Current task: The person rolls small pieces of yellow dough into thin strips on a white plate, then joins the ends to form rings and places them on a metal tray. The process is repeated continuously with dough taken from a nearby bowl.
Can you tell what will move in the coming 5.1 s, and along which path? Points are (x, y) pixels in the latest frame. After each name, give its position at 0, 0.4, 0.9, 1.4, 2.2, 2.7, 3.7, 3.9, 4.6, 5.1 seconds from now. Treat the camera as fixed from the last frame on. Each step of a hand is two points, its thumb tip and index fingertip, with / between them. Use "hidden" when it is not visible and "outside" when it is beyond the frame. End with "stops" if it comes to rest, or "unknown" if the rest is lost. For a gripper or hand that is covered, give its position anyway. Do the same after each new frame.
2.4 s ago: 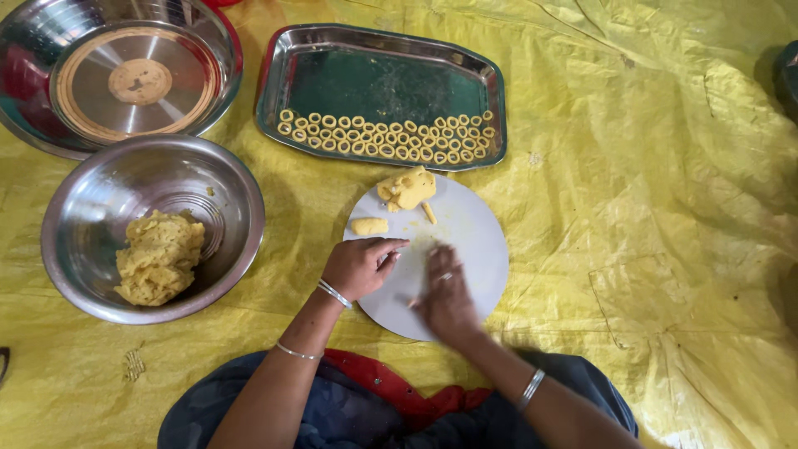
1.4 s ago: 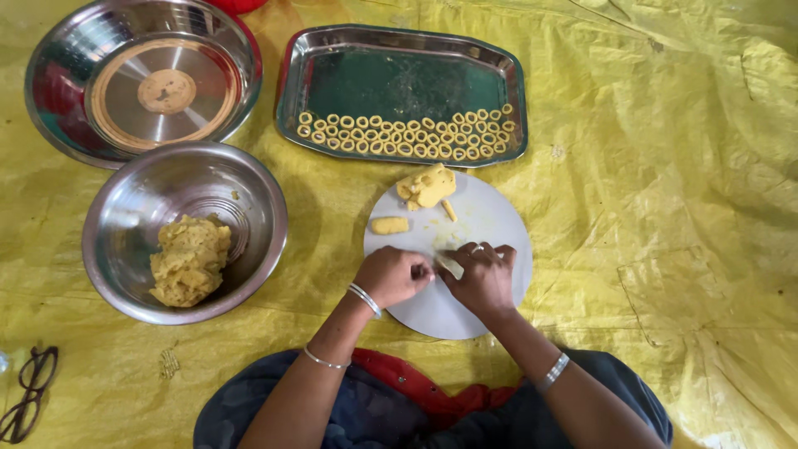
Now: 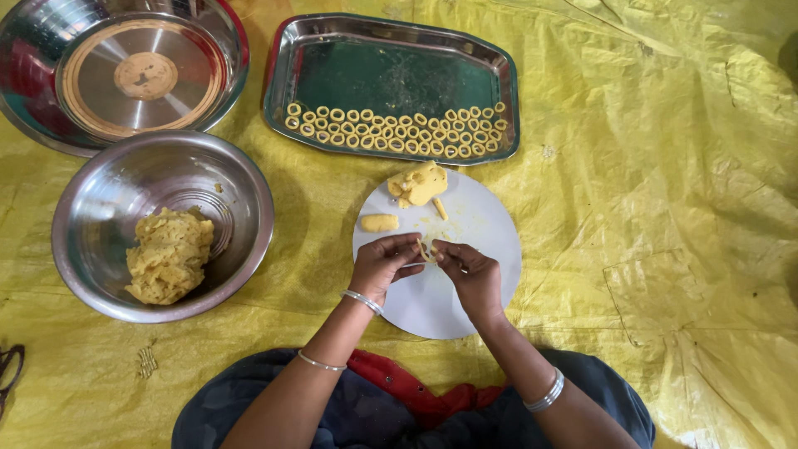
thin yellow dough strip / ring: (424, 249) (427, 262) (426, 262) (427, 268) (426, 278) (436, 207) (452, 106) (449, 111) (441, 117) (441, 117)
thin yellow dough strip / ring: (440, 208) (440, 208) (440, 208) (440, 208) (440, 208) (440, 208) (440, 208) (440, 208) (440, 208) (461, 250)
left hand: (415, 248)/(418, 238) (417, 250)/(421, 249) (417, 253)/(422, 253) (422, 263)/(422, 247) (423, 272)/(424, 248) (424, 280)/(423, 249) (401, 234)/(406, 209) (402, 235)/(406, 209) (396, 228)/(397, 203) (388, 229)/(386, 206)
right hand: (439, 256)/(438, 243) (433, 263)/(430, 253) (434, 266)/(434, 254) (430, 266)/(434, 247) (428, 276)/(429, 265) (428, 278)/(429, 270) (461, 101)/(455, 99) (454, 104)/(451, 102) (478, 132)/(475, 132) (461, 252)/(462, 245)

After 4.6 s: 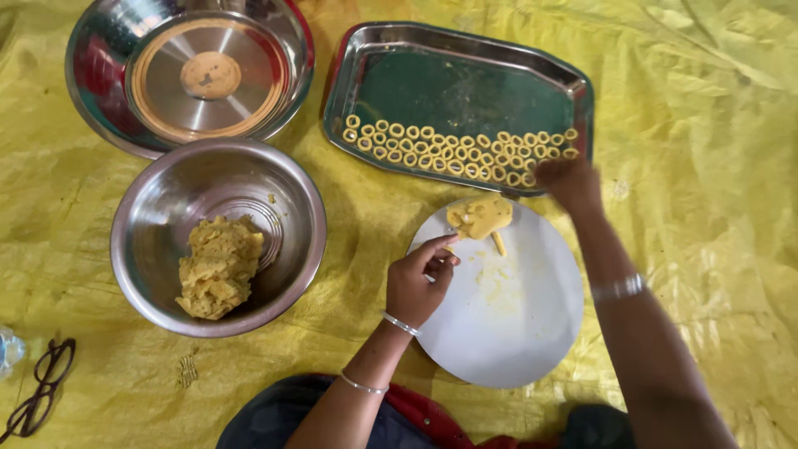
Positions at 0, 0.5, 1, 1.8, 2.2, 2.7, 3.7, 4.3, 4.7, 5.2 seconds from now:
thin yellow dough strip / ring: (499, 243) (517, 290) hidden hidden (503, 332) hidden hidden hidden hidden hidden
right hand: (544, 158)/(540, 157) (514, 288)/(515, 280) (479, 274)/(533, 235) (476, 269)/(527, 230) (488, 267)/(534, 228) (473, 283)/(516, 241) (440, 310)/(482, 260) (457, 296)/(495, 251) (469, 274)/(506, 239) (475, 283)/(518, 243)

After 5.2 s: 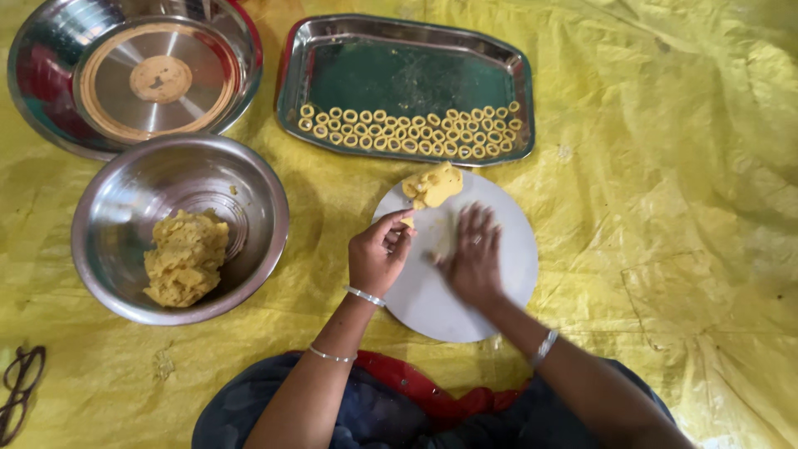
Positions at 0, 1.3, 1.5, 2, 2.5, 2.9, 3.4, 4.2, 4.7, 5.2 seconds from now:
thin yellow dough strip / ring: hidden hidden hidden hidden (454, 274) (455, 272) hidden hidden hidden (447, 246)
left hand: (410, 228)/(410, 208) (410, 226)/(407, 205) (409, 228)/(408, 206) (407, 226)/(408, 204) (407, 226)/(409, 204) (407, 226)/(410, 205) (408, 228)/(410, 208) (411, 227)/(410, 206) (409, 228)/(409, 207) (433, 253)/(436, 247)
right hand: (436, 253)/(471, 210) (413, 281)/(442, 233) (414, 270)/(446, 225) (403, 284)/(433, 235) (404, 296)/(438, 248) (405, 294)/(438, 251) (409, 288)/(448, 249) (420, 245)/(468, 205) (424, 241)/(454, 201) (438, 253)/(442, 236)

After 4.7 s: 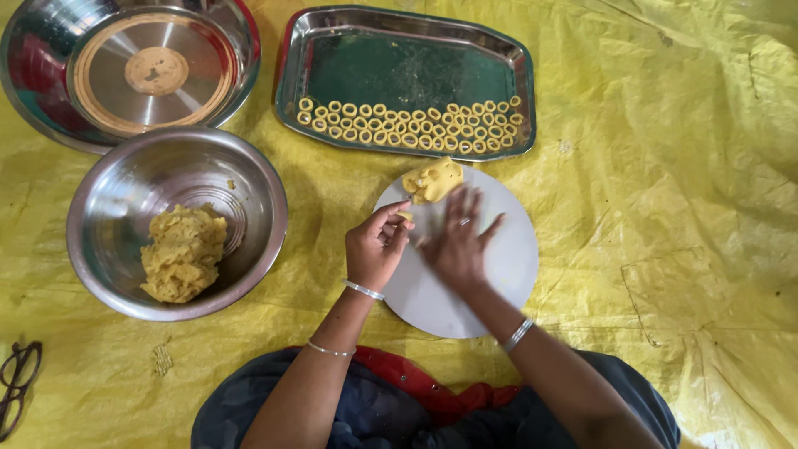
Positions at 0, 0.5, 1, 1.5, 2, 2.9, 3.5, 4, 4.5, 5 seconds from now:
thin yellow dough strip / ring: hidden (446, 242) (448, 253) (442, 257) (445, 279) (446, 291) (443, 270) (443, 272) (441, 170) (439, 102)
left hand: (408, 224)/(407, 203) (432, 249)/(435, 243) (441, 252)/(452, 250) (439, 255)/(442, 252) (445, 269)/(424, 232) (446, 287)/(441, 251) (438, 256)/(435, 244) (438, 254)/(436, 243) (428, 233)/(426, 208) (425, 233)/(430, 216)
right hand: (423, 237)/(453, 196) (438, 248)/(441, 232) (475, 260)/(475, 249) (452, 265)/(449, 253) (460, 264)/(455, 249) (473, 256)/(466, 239) (461, 266)/(457, 251) (457, 269)/(448, 267) (478, 133)/(484, 134) (452, 100)/(449, 102)

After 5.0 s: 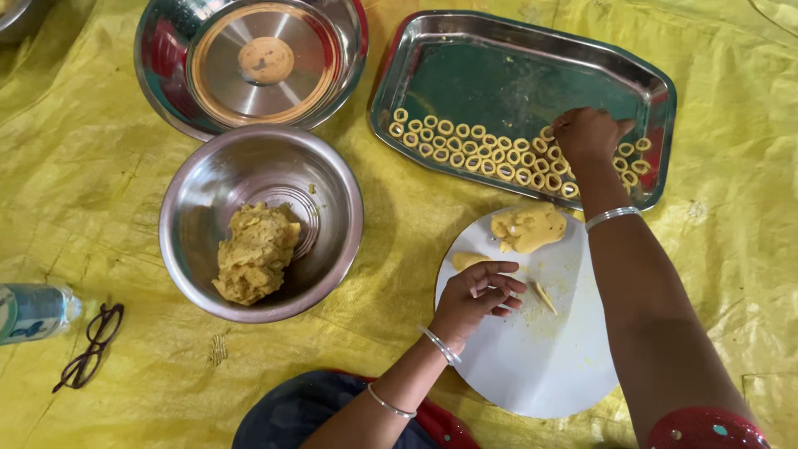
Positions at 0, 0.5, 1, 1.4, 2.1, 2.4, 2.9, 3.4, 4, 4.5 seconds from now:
thin yellow dough strip / ring: (549, 132) (563, 147) stops
short thick yellow dough log: (470, 261) (470, 261) (490, 281) (507, 299) (485, 278) (480, 280) stops
left hand: (505, 291)/(514, 271) (474, 260)/(481, 249) (473, 277)/(480, 263) (497, 306)/(510, 281) (487, 291)/(491, 268) (476, 291)/(489, 260) (484, 267)/(484, 240) (465, 252)/(470, 235) (465, 253)/(470, 234) (466, 260)/(473, 242)
right hand: (564, 129)/(559, 131) (595, 148)/(597, 148) (485, 287)/(486, 255) (521, 314)/(532, 279) (563, 295)/(564, 272) (540, 314)/(535, 294) (541, 267)/(592, 247) (485, 332)/(535, 295) (505, 316)/(556, 277) (556, 314)/(595, 271)

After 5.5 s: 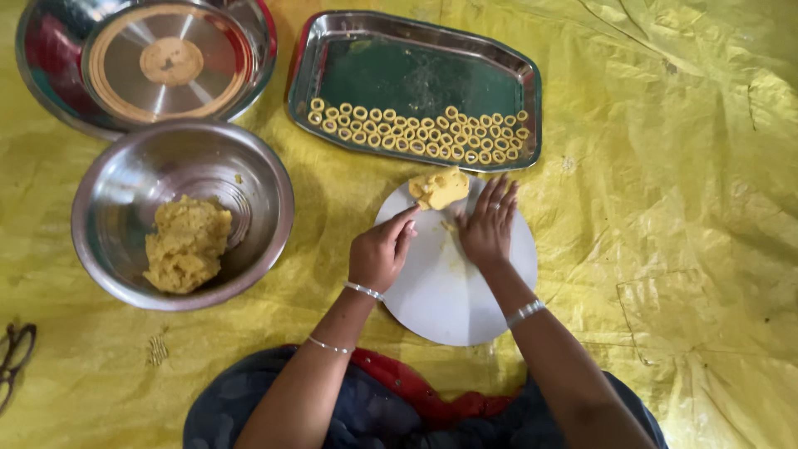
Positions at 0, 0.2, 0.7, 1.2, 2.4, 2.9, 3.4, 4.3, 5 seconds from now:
thin yellow dough strip: (441, 279) (439, 280) (460, 257) (439, 258) (431, 245) (441, 229) (418, 275) hidden (475, 303)
left hand: (411, 227)/(417, 208) (410, 223)/(416, 205) (411, 225)/(417, 208) (409, 223)/(415, 206) (411, 220)/(416, 204) (411, 221)/(416, 204) (410, 219)/(416, 202) (441, 251)/(430, 203) (454, 278)/(453, 243)
right hand: (453, 216)/(493, 182) (434, 308)/(464, 261) (429, 261)/(469, 220) (444, 225)/(490, 197) (438, 244)/(480, 208) (447, 217)/(493, 188) (430, 258)/(474, 220) (443, 238)/(489, 207) (512, 247)/(548, 222)

